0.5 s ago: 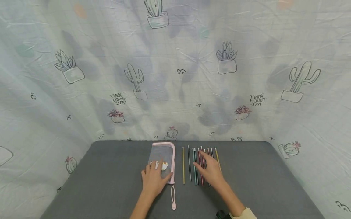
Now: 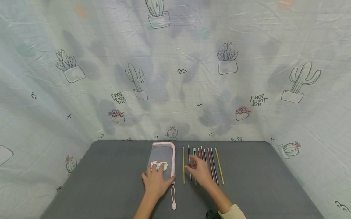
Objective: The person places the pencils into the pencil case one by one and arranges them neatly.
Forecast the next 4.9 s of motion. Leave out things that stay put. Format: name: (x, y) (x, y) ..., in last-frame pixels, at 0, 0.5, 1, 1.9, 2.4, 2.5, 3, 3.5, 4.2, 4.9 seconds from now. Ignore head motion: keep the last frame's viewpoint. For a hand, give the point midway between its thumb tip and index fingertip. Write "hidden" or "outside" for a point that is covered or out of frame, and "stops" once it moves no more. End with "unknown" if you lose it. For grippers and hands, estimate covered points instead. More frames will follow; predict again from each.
yellow pencil: (184, 165) (184, 165) (183, 166) (181, 166) (181, 165) (181, 165) (181, 165) (178, 162) (175, 160) (174, 160)
right hand: (185, 163) (181, 164) (179, 166) (179, 166) (179, 165) (179, 165) (179, 164) (177, 162) (173, 159) (173, 159)

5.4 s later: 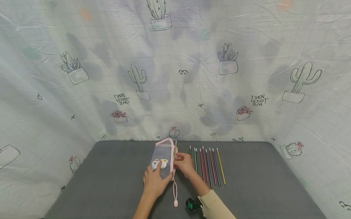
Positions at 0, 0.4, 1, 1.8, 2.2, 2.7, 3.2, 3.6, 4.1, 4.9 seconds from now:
yellow pencil: (174, 158) (170, 159) (163, 161) stops
black pencil: (191, 152) (191, 152) (191, 152) (191, 152) (190, 164) (188, 165) (187, 164) (187, 164) (186, 166) (183, 165)
right hand: (172, 159) (170, 161) (174, 160) (189, 158) (189, 159) (186, 158) (185, 160) (186, 160) (185, 161) (180, 158)

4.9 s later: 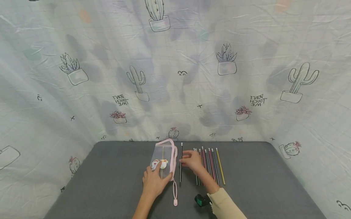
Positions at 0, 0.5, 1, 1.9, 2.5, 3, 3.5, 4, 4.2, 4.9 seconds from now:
black pencil: (181, 164) (178, 160) (176, 160) (172, 159) hidden hidden hidden hidden hidden hidden
teal pencil: (196, 178) (196, 178) (196, 178) (196, 178) (196, 178) (196, 178) (196, 178) (196, 178) (194, 169) (193, 168)
right hand: (180, 158) (176, 154) (175, 154) (170, 156) (172, 155) (179, 155) (187, 156) (191, 156) (191, 156) (189, 158)

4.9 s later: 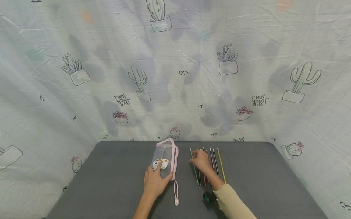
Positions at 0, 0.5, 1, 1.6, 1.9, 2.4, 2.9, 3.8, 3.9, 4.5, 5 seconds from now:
teal pencil: (194, 167) (193, 167) (191, 168) (189, 168) (189, 168) (188, 166) (187, 165) (180, 164) (179, 164) (178, 161) (177, 160)
right hand: (190, 158) (188, 160) (188, 162) (188, 161) (187, 161) (187, 159) (185, 156) (178, 155) (178, 155) (177, 152) (175, 153)

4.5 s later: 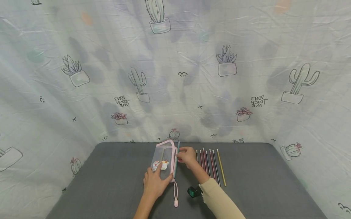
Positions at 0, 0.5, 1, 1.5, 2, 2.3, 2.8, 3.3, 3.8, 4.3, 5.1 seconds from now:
dark green pencil: (197, 159) (197, 159) (197, 159) (197, 159) (197, 159) (197, 159) (197, 159) (197, 159) (195, 170) (193, 171) (192, 172)
right hand: (176, 153) (175, 154) (172, 155) (170, 155) (173, 155) (177, 155) (186, 155) (194, 156) (192, 160) (192, 163) (191, 164)

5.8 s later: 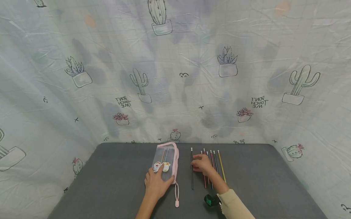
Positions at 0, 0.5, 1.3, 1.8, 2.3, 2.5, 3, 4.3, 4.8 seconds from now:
dark green pencil: (192, 168) (189, 167) (182, 164) (179, 161) (176, 161) (175, 161) hidden hidden hidden
right hand: (191, 162) (188, 160) (181, 156) (178, 154) (175, 156) (174, 157) (172, 157) (190, 157) (197, 156)

